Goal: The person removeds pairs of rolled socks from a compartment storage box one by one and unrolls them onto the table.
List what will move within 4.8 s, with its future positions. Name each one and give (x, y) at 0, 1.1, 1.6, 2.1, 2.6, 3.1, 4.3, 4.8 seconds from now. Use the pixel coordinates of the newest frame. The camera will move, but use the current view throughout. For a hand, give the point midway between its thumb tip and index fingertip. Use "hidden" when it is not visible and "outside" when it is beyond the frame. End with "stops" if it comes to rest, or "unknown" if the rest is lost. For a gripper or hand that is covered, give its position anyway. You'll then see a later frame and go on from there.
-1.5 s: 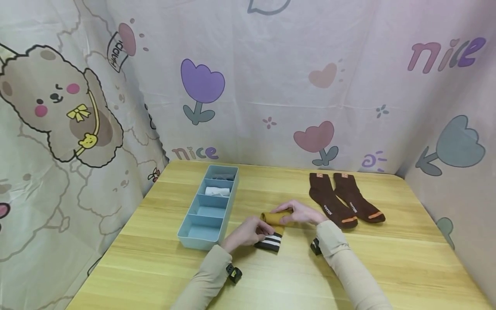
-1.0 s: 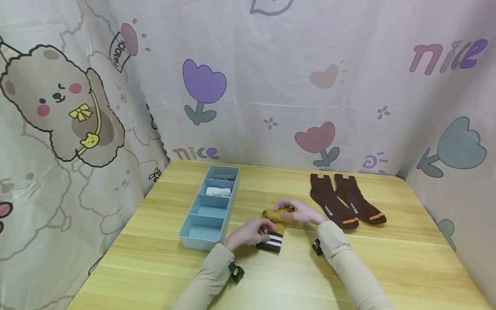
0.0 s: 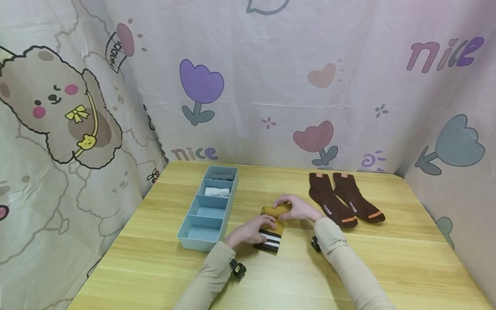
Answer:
right hand: (271, 214) (272, 207) (272, 199) (271, 199) (271, 201) (272, 198) (272, 195) (272, 192)

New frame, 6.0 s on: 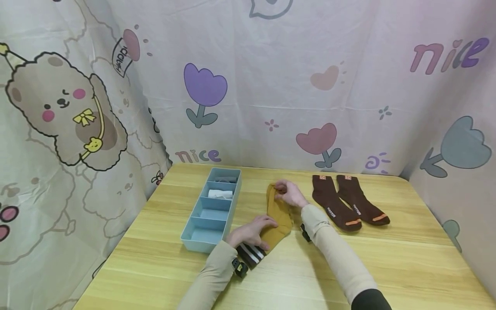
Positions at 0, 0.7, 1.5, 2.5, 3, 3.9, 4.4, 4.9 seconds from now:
yellow sock with striped cuff: (281, 220) (280, 219) (278, 217) (275, 213) (274, 211) (273, 206) (271, 203) (269, 201)
yellow sock with striped cuff: (281, 221) (280, 221) (278, 221) (275, 217) (274, 214) (271, 209) (269, 207) (267, 205)
left hand: (269, 240) (265, 241) (258, 235) (258, 215) (260, 208) (257, 200) (257, 198) (251, 192)
right hand: (270, 191) (271, 195) (283, 200) (293, 213) (295, 222) (293, 220) (288, 221) (282, 217)

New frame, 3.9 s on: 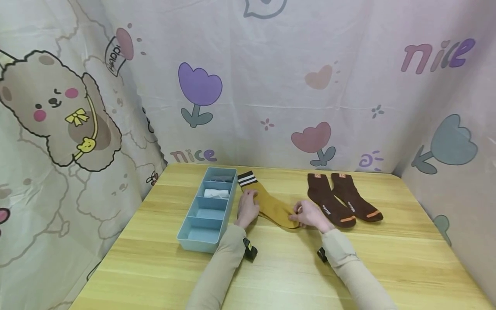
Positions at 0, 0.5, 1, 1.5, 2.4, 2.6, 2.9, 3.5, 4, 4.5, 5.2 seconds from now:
yellow sock with striped cuff: (269, 205) (267, 202) (265, 200) (265, 198) (266, 198) (268, 196) (274, 194) (286, 184) (294, 194) (293, 198) (292, 202)
yellow sock with striped cuff: (267, 208) (265, 205) (264, 204) (263, 203) (256, 192) stops
left hand: (254, 199) (253, 196) (247, 191) (247, 189) (248, 183) (252, 180) (258, 181) (270, 171) (277, 182) (280, 189) (278, 190)
right hand: (289, 218) (284, 220) (278, 216) (278, 214) (274, 213) (279, 208) (287, 205) (301, 197) (310, 200) (312, 207) (312, 214)

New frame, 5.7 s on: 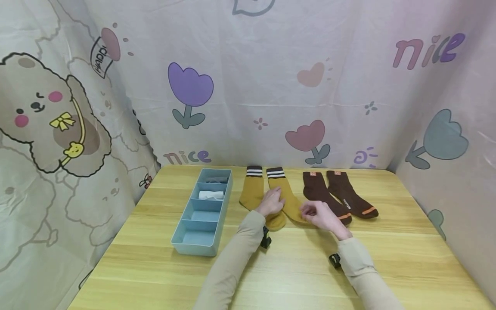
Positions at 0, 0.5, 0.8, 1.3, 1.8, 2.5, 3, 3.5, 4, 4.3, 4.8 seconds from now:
left hand: (278, 195) (273, 195) (270, 194) (269, 192) (269, 190) (264, 188) (263, 180) (244, 183) (187, 197) (183, 205) (181, 210)
right hand: (299, 215) (299, 219) (300, 215) (304, 214) (304, 211) (303, 208) (301, 200) (290, 196) (266, 193) (252, 191) (235, 192)

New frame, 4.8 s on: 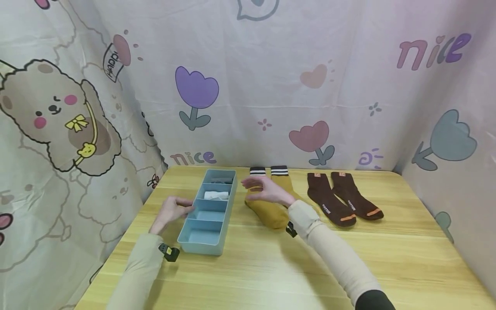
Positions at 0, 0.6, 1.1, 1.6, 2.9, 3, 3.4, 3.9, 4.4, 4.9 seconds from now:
pair of white socks: (216, 195) (216, 195) (212, 201) (210, 201) (210, 193) (213, 193) (235, 210) (274, 237) (290, 258) (292, 261)
left hand: (187, 209) (189, 215) (190, 216) (189, 216) (189, 214) (190, 210) (223, 212) (262, 238) (275, 258) (275, 262)
right hand: (239, 191) (213, 194) (204, 200) (201, 203) (204, 190) (206, 190) (231, 207) (268, 236) (290, 256) (296, 259)

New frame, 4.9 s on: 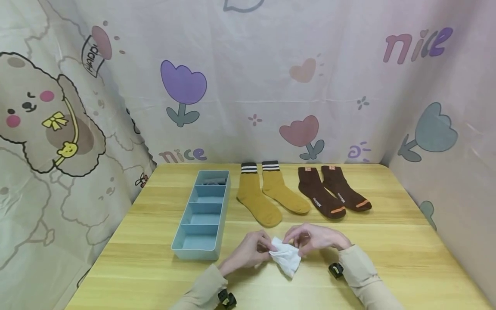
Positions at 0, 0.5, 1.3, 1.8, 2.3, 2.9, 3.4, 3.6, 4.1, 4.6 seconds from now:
left hand: (268, 257) (273, 263) (277, 281) (274, 277) (271, 274) (269, 274) stops
right hand: (289, 254) (289, 252) (285, 253) (284, 255) (280, 242) (276, 242) (282, 238) (284, 237) (288, 240) (293, 238)

